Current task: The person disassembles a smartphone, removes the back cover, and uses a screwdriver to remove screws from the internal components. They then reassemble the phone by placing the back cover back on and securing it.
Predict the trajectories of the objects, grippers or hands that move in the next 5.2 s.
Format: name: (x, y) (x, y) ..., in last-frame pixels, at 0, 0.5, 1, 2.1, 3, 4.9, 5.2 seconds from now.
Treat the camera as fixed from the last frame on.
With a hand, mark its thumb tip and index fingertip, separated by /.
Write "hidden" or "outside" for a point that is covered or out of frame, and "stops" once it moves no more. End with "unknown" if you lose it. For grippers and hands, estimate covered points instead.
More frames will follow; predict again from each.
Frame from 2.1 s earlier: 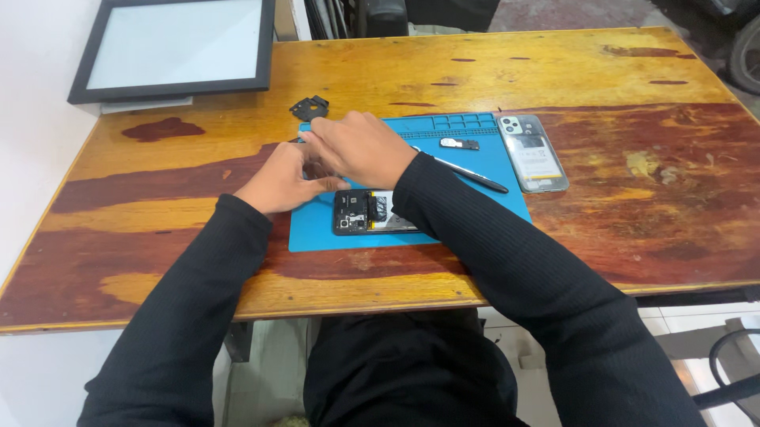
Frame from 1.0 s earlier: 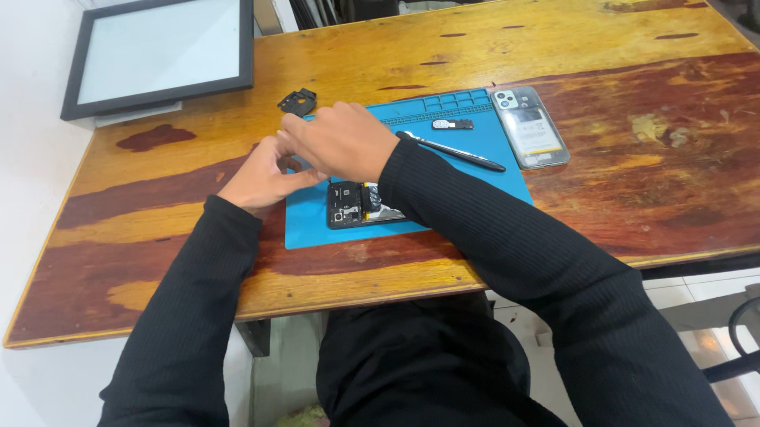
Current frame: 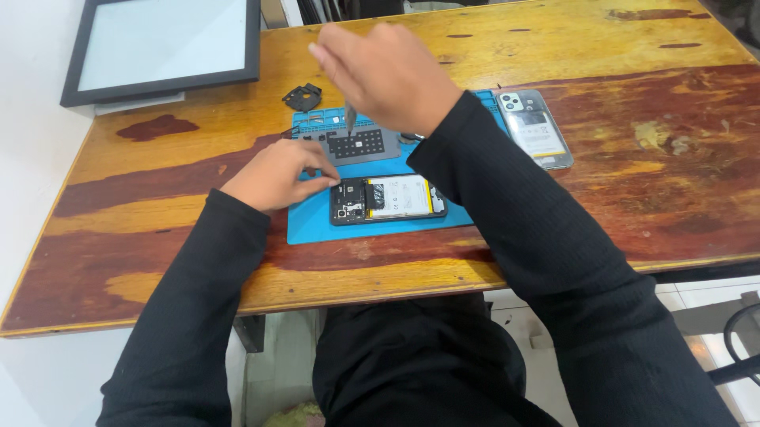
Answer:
gray precision screwdriver: (350, 110) (372, 70) (375, 69) (377, 68) hidden hidden (378, 129)
left hand: (330, 186)/(336, 180) (326, 173)/(327, 169) (328, 179)/(329, 177) (329, 182)/(331, 180) (322, 180)/(331, 176) (396, 154)/(397, 153) (347, 133)/(364, 141)
right hand: (318, 59)/(329, 55) (365, 6)/(362, 7) (371, 7)/(370, 11) (375, 12)/(375, 14) unknown

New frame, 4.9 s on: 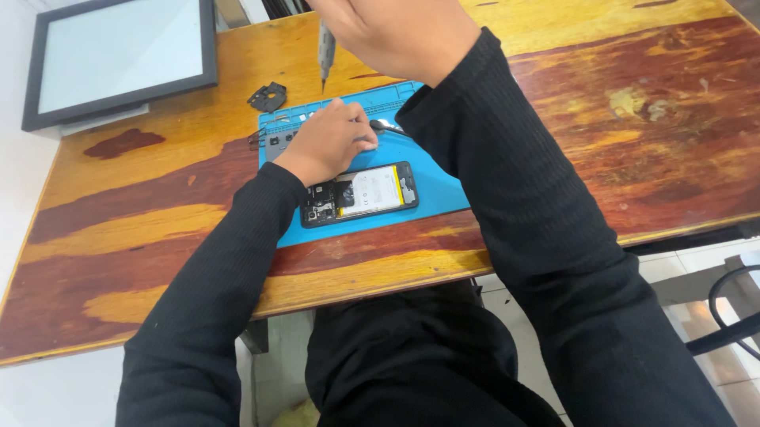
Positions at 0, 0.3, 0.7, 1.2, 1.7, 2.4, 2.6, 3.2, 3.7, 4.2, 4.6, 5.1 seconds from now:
gray precision screwdriver: hidden (338, 125) (314, 160) (314, 155) (305, 155) (301, 156) (299, 160) (298, 158) (296, 158) (320, 130) (331, 103) (342, 81)
left hand: (369, 148)/(370, 147) (312, 132)/(331, 138) (314, 183)/(326, 175) (312, 175)/(323, 160) (286, 177)/(297, 170) (304, 174)/(316, 159) (304, 168)/(309, 156) (313, 172)/(291, 172) (309, 181)/(301, 163) (312, 190)/(319, 182) (308, 179)/(317, 179) (349, 151)/(353, 152)

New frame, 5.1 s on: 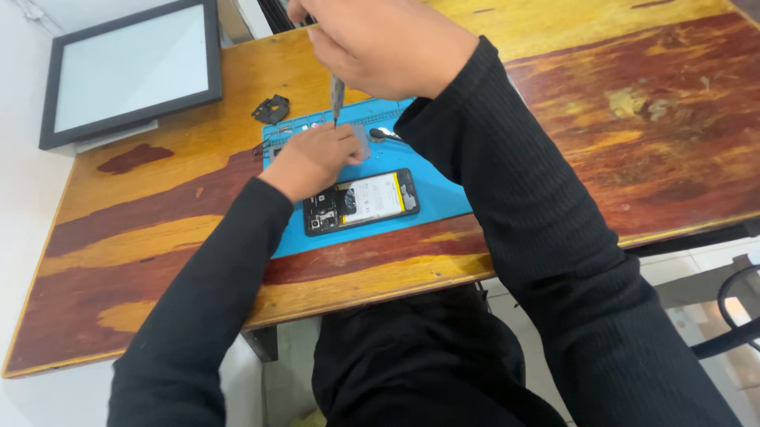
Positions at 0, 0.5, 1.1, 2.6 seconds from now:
gray precision screwdriver: (337, 90) (341, 105) (294, 171) (278, 183)
left hand: (348, 158)/(352, 158) (331, 148)/(338, 140) (295, 205)/(303, 188) (286, 217)/(274, 197)
right hand: (316, 30)/(309, 23) (320, 51)/(315, 44) (274, 175)/(291, 160) (264, 207)/(261, 182)

